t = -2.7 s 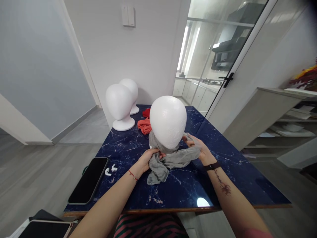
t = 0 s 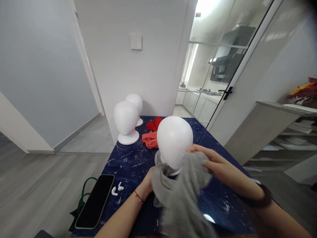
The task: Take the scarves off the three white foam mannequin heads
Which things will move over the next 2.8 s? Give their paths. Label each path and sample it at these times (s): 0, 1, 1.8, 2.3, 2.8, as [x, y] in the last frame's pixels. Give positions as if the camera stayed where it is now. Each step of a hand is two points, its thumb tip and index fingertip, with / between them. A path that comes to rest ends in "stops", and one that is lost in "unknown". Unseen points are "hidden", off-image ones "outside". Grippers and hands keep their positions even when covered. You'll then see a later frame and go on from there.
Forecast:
grey scarf: [182, 192] [211, 176] [169, 163] stops
white foam mannequin head: hidden [172, 141] [129, 142] [124, 143] [123, 142]
right hand: [200, 160]/[190, 153] [208, 158]/[206, 156] [168, 170]/[167, 161] stops

